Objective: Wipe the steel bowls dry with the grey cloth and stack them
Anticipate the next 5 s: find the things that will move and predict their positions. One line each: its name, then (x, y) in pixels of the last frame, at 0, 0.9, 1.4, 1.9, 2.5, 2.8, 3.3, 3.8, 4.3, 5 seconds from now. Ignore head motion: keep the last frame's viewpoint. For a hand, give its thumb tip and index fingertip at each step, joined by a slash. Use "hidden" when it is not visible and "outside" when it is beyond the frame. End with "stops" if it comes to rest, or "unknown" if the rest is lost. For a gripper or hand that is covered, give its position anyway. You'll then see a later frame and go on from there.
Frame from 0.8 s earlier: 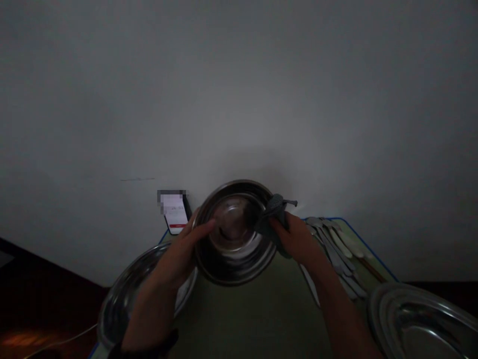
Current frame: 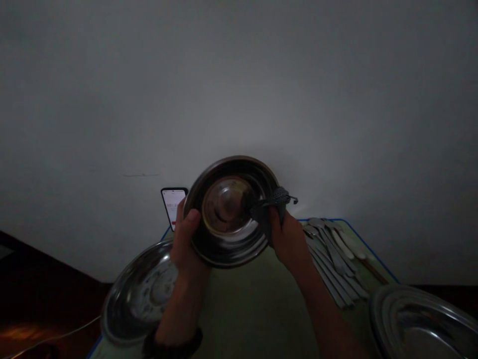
round steel bowl: (232, 211) (229, 207) (240, 224) (249, 214) (237, 207) (249, 212) (235, 209) (261, 214) (238, 238) (216, 210)
grey cloth: (272, 209) (261, 214) (290, 197) (287, 196) (276, 200) (279, 205) (264, 206) (289, 206) (296, 192) (260, 210)
left hand: (194, 205)/(201, 195) (202, 201)/(203, 190) (213, 209)/(218, 197) (218, 210)/(226, 199) (192, 220)/(207, 208) (207, 206)/(219, 203) (199, 208)/(202, 195) (267, 250)/(264, 227) (227, 214)/(227, 236) (163, 210)/(185, 195)
right hand: (271, 207)/(266, 218) (263, 211)/(257, 214) (279, 205)/(278, 207) (284, 202)/(283, 208) (273, 206)/(273, 212) (277, 209)/(277, 211) (270, 211)/(271, 213) (292, 208)/(291, 215) (297, 208)/(282, 201) (254, 225)/(255, 201)

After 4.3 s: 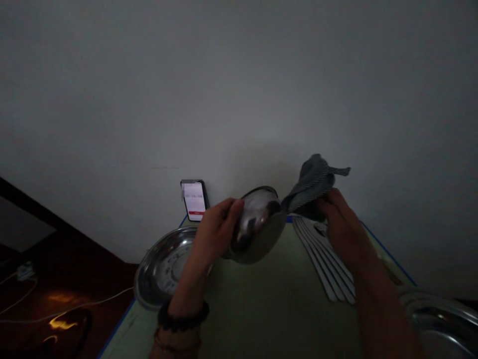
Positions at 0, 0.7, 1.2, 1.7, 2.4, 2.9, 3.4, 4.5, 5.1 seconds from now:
round steel bowl: (254, 225) (233, 200) (266, 206) (248, 209) (243, 214) (243, 205) (251, 215) (261, 191) (256, 221)
grey cloth: (311, 185) (273, 203) (270, 186) (287, 193) (252, 193) (270, 196) (239, 194) (318, 189) (294, 189)
left hand: (245, 203)/(244, 223) (187, 196)/(206, 184) (252, 198)/(265, 205) (215, 194)/(223, 201) (218, 193)/(231, 210) (205, 193)/(223, 202) (239, 200)/(238, 208) (220, 195)/(237, 190) (216, 194)/(225, 203)
right hand: (312, 201)/(296, 195) (268, 215)/(269, 194) (259, 218)/(266, 186) (282, 206)/(278, 188) (256, 219)/(257, 185) (265, 218)/(268, 185) (241, 234)/(232, 201) (299, 207)/(298, 186) (297, 200)/(286, 201)

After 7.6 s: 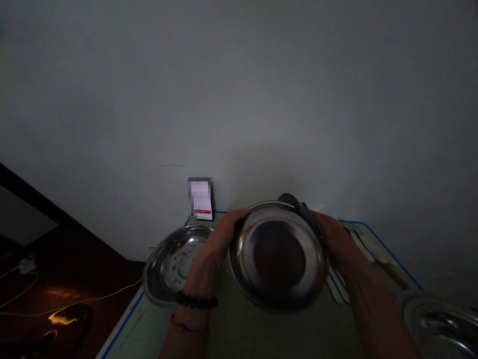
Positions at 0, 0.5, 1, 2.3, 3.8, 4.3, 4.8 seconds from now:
round steel bowl: (278, 255) (259, 219) (258, 200) (293, 250) (432, 339) (442, 337) (442, 337)
grey cloth: (297, 207) (301, 204) (263, 260) stops
left hand: (246, 209)/(250, 215) (227, 190)/(232, 204) (256, 213)/(256, 217) (309, 257)/(294, 228) outside/(404, 306) (261, 257)/(255, 241) (213, 271)/(208, 275)
right hand: (306, 209)/(297, 212) (304, 202)/(290, 208) (313, 217)/(292, 213) (460, 326)/(442, 302) (469, 310)/(465, 315) (308, 267)/(309, 246) (260, 272)/(263, 257)

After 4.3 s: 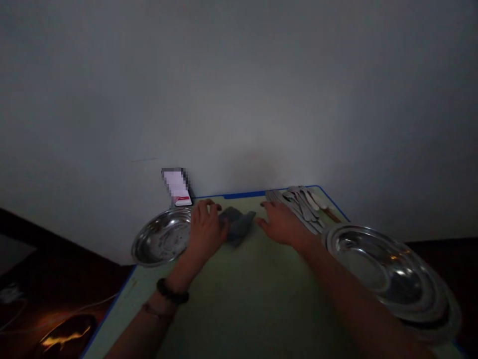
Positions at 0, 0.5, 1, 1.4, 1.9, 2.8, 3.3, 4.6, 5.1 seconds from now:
grey cloth: (238, 225) (238, 225) (238, 225) (238, 225) (238, 225) (247, 194) (249, 179) (232, 170) (229, 164)
round steel bowl: (164, 235) (161, 235) (170, 233) (172, 235) (171, 227) (205, 192) (221, 183) (241, 193) (245, 184)
left hand: (226, 219)/(221, 209) (188, 237)/(185, 241) (179, 234)/(173, 243) (180, 240)/(175, 247) (172, 224)/(181, 221) (195, 210)/(207, 208) (185, 177)/(194, 170) (216, 174)/(223, 164) (225, 172)/(222, 158)
right hand: (261, 219)/(264, 206) (230, 233)/(233, 224) (196, 219)/(193, 227) (194, 233)/(195, 236) (200, 236)/(202, 230) (248, 195)/(247, 194) (241, 183)/(248, 178) (228, 182)/(232, 173) (229, 174)/(224, 165)

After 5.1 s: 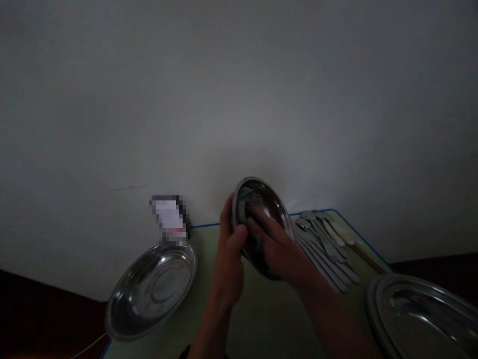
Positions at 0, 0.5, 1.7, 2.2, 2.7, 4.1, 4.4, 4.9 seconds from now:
grey cloth: (251, 214) (245, 246) (249, 219) (213, 225) (255, 206) (269, 219) (261, 225) (260, 227)
round steel bowl: (263, 226) (225, 225) (242, 235) (226, 212) (226, 219) (252, 274) (237, 230) (258, 273)
left hand: (243, 223)/(235, 196) (179, 223)/(202, 206) (189, 232)/(197, 228) unknown
right hand: (246, 221)/(237, 204) (244, 268)/(232, 247) (245, 242)/(244, 204) (209, 271)/(186, 238) (251, 229)/(251, 205) (267, 214)/(276, 202) (263, 216)/(269, 211) (266, 222)/(259, 210)

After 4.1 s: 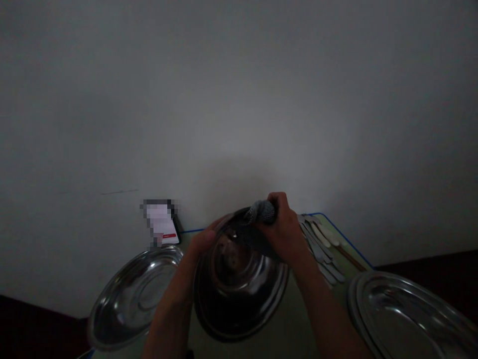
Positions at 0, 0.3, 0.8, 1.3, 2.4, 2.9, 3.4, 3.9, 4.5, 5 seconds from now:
grey cloth: (258, 221) (251, 228) (250, 230) (237, 227) (231, 229) (239, 232) (253, 216) (257, 219) (257, 218) (252, 223)
round steel bowl: (240, 274) (228, 233) (247, 275) (207, 211) (235, 263) (240, 271) (232, 245) (231, 216) (232, 245) (230, 216)
right hand: (256, 217)/(264, 206) (253, 220)/(259, 215) (256, 225)/(249, 214) (237, 221)/(243, 218) (246, 219)/(233, 210) (247, 221)/(236, 209) (253, 214)/(255, 211) stops

